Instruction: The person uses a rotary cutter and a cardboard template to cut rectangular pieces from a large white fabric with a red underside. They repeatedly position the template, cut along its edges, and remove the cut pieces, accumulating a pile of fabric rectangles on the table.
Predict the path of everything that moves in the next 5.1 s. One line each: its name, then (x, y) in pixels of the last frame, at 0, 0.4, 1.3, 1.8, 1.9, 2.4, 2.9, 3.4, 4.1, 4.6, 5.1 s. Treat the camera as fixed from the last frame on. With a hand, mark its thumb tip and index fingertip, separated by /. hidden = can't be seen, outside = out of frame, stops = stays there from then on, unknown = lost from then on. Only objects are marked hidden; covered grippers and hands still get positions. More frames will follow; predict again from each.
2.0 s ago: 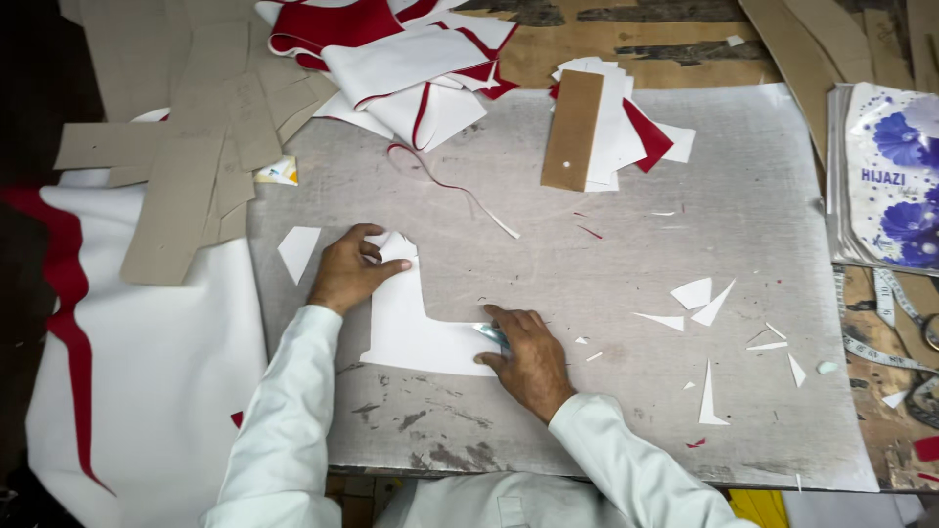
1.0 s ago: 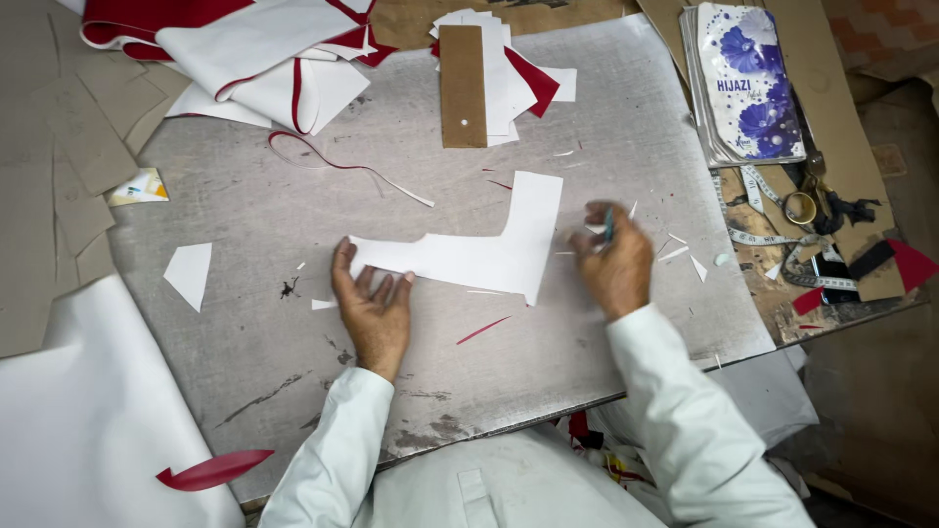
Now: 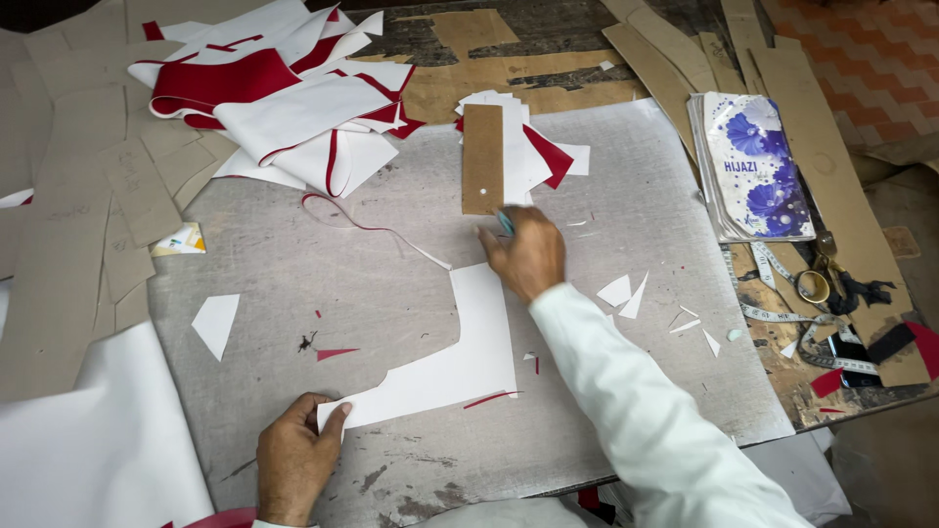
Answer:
teal cutting knife: (505, 223) (520, 181) (527, 400) (438, 377) (453, 323) (506, 330) (557, 337) (607, 343) (594, 350) (484, 321) (503, 305)
brown rectangular cardboard template: (483, 158) (472, 164) (455, 379) (444, 383) (431, 386) (467, 379) (457, 385) (473, 377) (491, 163) stops
L-shaped white fabric scrap: (448, 370) (437, 379) (458, 353) (356, 410) (351, 412) (352, 410) stops
left hand: (345, 414)/(335, 410) (411, 420)/(403, 395) (398, 427)/(397, 413) (487, 453)/(461, 404) (492, 457)/(459, 402) (502, 478)/(458, 407) (487, 458)/(453, 409) (456, 417)/(449, 369) (486, 179)/(458, 142) (406, 352)/(410, 313) (434, 359)/(462, 297)
right hand: (479, 227)/(501, 205) (475, 229)/(492, 200) (523, 399)/(517, 368) (472, 376)/(430, 375) (431, 400)/(403, 401) (408, 328)/(381, 335) (575, 340)/(551, 330) (583, 349)/(605, 334) (582, 343)/(594, 332) (488, 332)/(483, 305) (491, 372)/(481, 342)

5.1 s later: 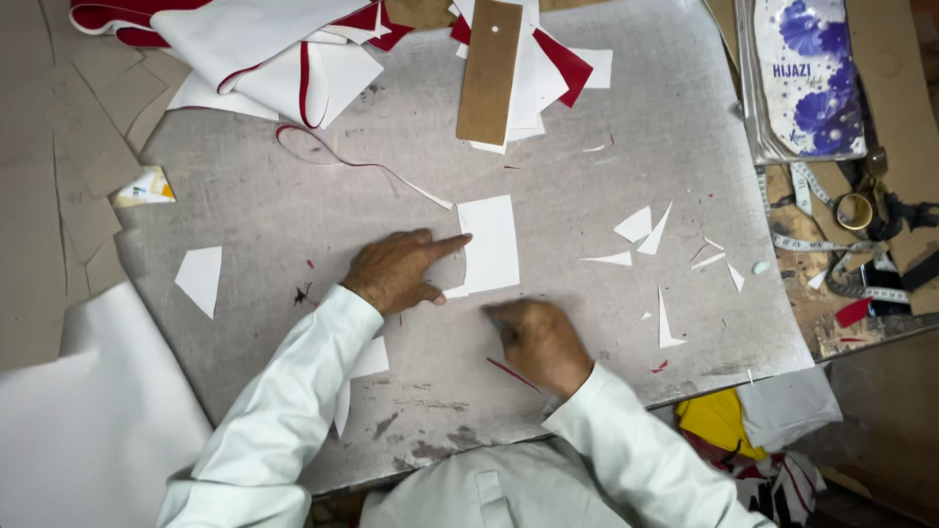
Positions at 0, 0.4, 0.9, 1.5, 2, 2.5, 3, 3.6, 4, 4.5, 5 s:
teal cutting knife: (510, 241) (527, 225) (624, 187) (734, 411) (668, 216) stops
short white fabric piece: (489, 243) (499, 227) (638, 20) stops
thin red and white fabric strip: (359, 164) (359, 164) (359, 164) (359, 164) (359, 164) (484, 353) hidden hidden hidden hidden hidden
large white fabric sheet with red underside: (88, 425) (88, 425) (88, 425) (88, 425) (88, 425) outside outside outside outside outside outside
left hand: (438, 302)/(465, 234) (431, 305)/(432, 293) (426, 316)/(426, 302) (514, 299)/(493, 212) (359, 355)/(339, 313) (247, 416)/(162, 406) (322, 447)/(318, 429) (219, 462)/(140, 488) (193, 459)/(94, 481) (192, 492)/(197, 476) (494, 499)/(504, 464)
right hand: (499, 313)/(488, 282) (528, 205)/(534, 179) (633, 183)/(624, 143) (705, 382)/(707, 375) (512, 213)/(521, 158) (557, 394)/(547, 398) (197, 309)/(177, 252) (100, 265)/(150, 213) (146, 274)/(134, 213) outside/(301, 509) outside/(496, 475)

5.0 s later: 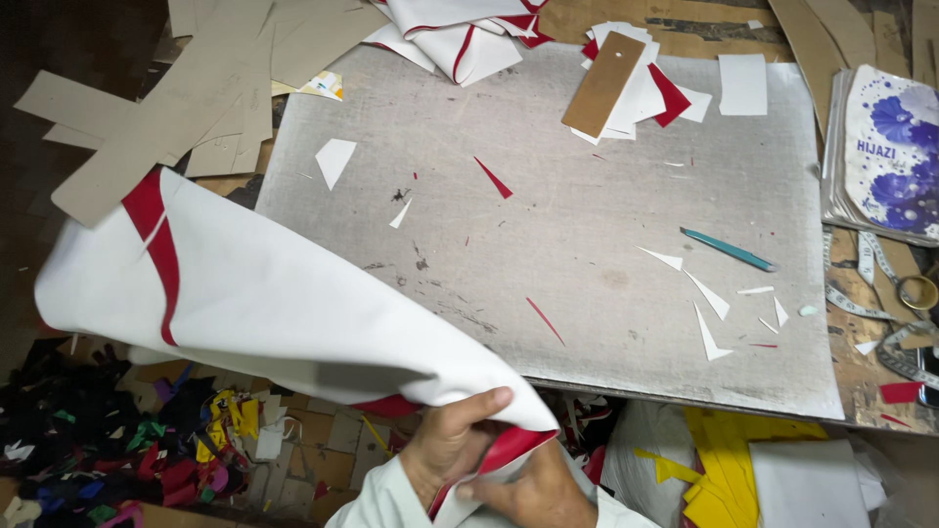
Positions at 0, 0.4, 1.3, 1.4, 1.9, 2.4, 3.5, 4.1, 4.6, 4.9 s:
teal cutting knife: (728, 249) (728, 249) (728, 249) (728, 249) (728, 249) (728, 249) (728, 249) (728, 249) (749, 275) (755, 236)
large white fabric sheet with red underside: (293, 308) (551, 424) (569, 325) (573, 323) (685, 370) (618, 438) (488, 306) (478, 307) (492, 299) (510, 287)
left hand: (501, 397)/(516, 383) (531, 467)/(541, 417) (416, 339)/(402, 300) (419, 342)/(404, 290) (406, 375)/(424, 359) (323, 387)/(348, 367) (340, 249)/(308, 263) (326, 239)/(302, 227) (355, 186)/(339, 179) (348, 178)/(338, 171)
right hand: (473, 498)/(500, 413) (730, 445)/(706, 422) (710, 302)/(714, 280) (742, 283)/(741, 267) outside outside (745, 350)/(750, 353) (710, 284)/(730, 286) (723, 270)/(735, 268) (773, 269)/(770, 259)

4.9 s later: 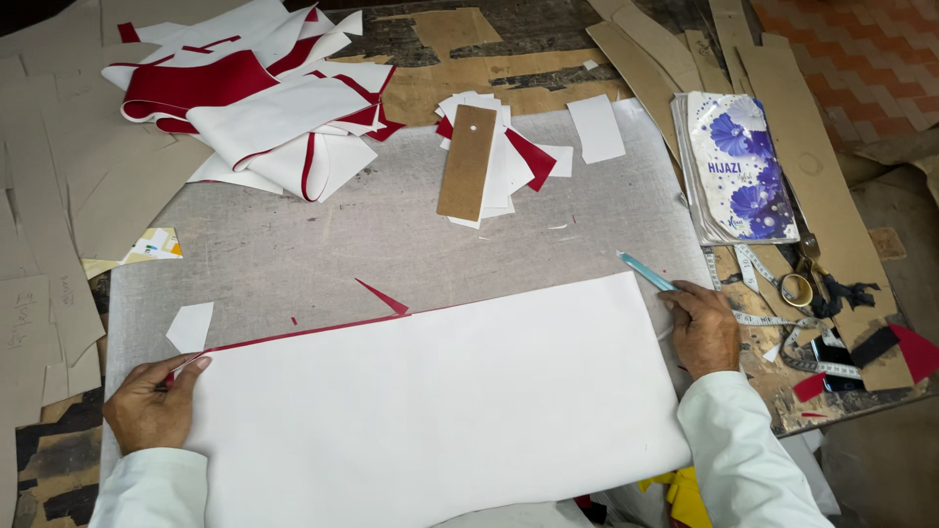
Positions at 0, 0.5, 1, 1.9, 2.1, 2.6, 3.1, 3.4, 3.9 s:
teal cutting knife: (647, 273) (655, 273) (655, 273) (655, 273) (655, 273) (630, 254) (477, 246) (384, 241) (226, 233)
brown rectangular cardboard template: (467, 163) (478, 147) (402, 327) (330, 370) (322, 370) (333, 357) (346, 353) (354, 350) (366, 353)
large white fabric sheet with red underside: (433, 403) (423, 409) (428, 425) (437, 417) stops
left hand: (211, 347)/(196, 342) (203, 333)/(182, 327) (218, 344)/(202, 350) (205, 417)/(208, 400) (205, 415)/(206, 401) (291, 398)/(290, 374) (299, 396)/(296, 372) (291, 391)/(290, 372) (290, 398)/(289, 375)
right hand: (672, 299)/(666, 290) (419, 186)/(464, 158) (407, 376)/(374, 334) (339, 381)/(334, 357) (336, 379)/(330, 355) (596, 268)/(593, 239) unknown

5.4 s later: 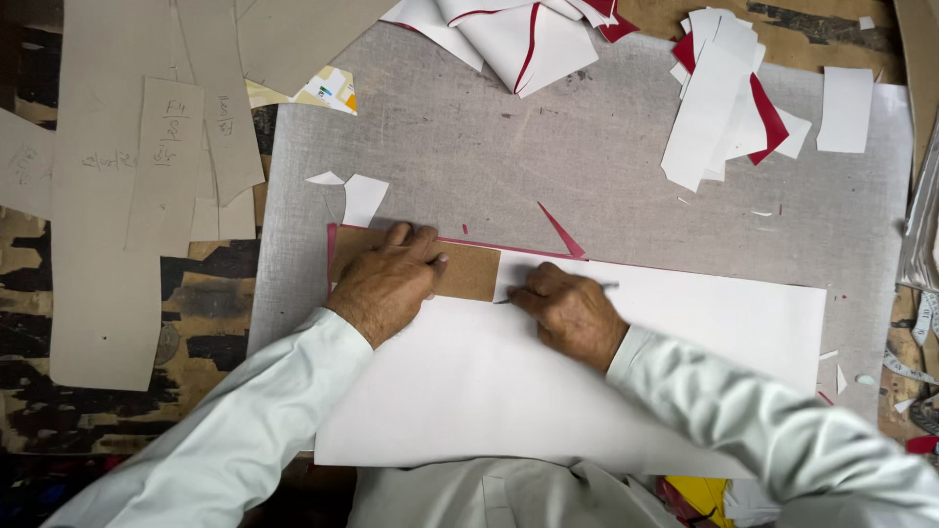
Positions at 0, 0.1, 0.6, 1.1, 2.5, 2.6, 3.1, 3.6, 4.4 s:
teal cutting knife: (587, 289) (572, 241) (481, 209) (716, 130) (693, 330) (692, 326) (600, 331) (744, 342) (740, 167)
brown rectangular cardboard template: (415, 264) (415, 266) (416, 300) (455, 344) (569, 286) (570, 285) (568, 282) (568, 289) (557, 289)
white fabric rectangle: hidden hidden (416, 256) (632, 136) (767, 152) stops
left hand: (432, 277)/(433, 257) (428, 277)/(436, 257) (433, 306)/(453, 274) (484, 372)/(491, 319) (492, 290)/(502, 275) (495, 276)/(518, 264) (524, 279)/(551, 268) (547, 286)/(535, 274) (555, 313)/(592, 288)
right hand: (539, 305)/(513, 292) (531, 295)/(506, 287) (487, 235)/(474, 207) (658, 138)/(677, 129) (645, 322)/(676, 292) (650, 325)/(657, 299) (513, 298)/(494, 285) (660, 333)/(635, 314) (660, 227)/(646, 221)

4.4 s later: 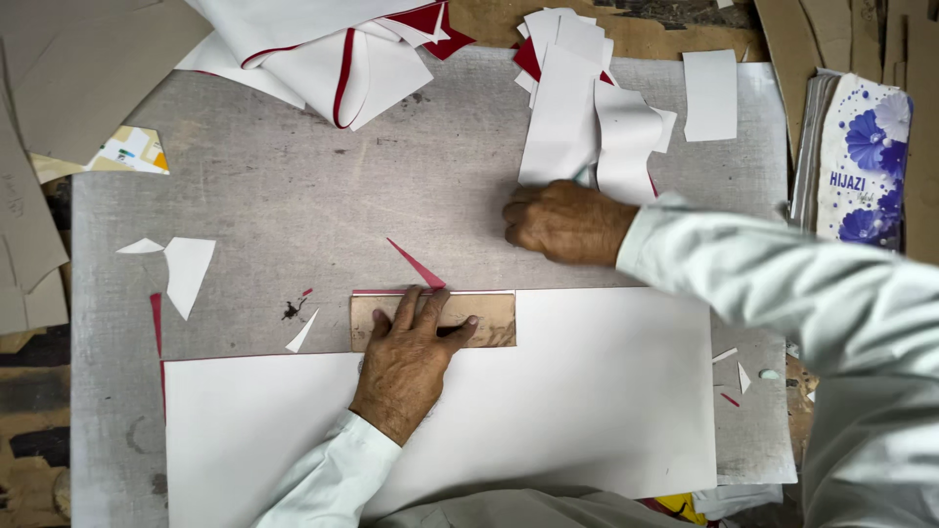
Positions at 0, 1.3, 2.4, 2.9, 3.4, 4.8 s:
teal cutting knife: (584, 176) (694, 316) (684, 359) (668, 339) hidden (653, 306)
brown rectangular cardboard template: (433, 321) (596, 313) (579, 306) (578, 302) (576, 305) (565, 312)
left hand: (432, 347)/(471, 314) (486, 392)/(474, 342) (512, 338)/(517, 324) (533, 307)/(566, 302) (549, 306)/(562, 301) (610, 336)/(625, 302)
right hand: (537, 240)/(522, 236) (647, 315)/(646, 298) (623, 330)/(640, 300) (654, 344)/(637, 319) (570, 349)/(551, 332) (649, 315)/(656, 287)

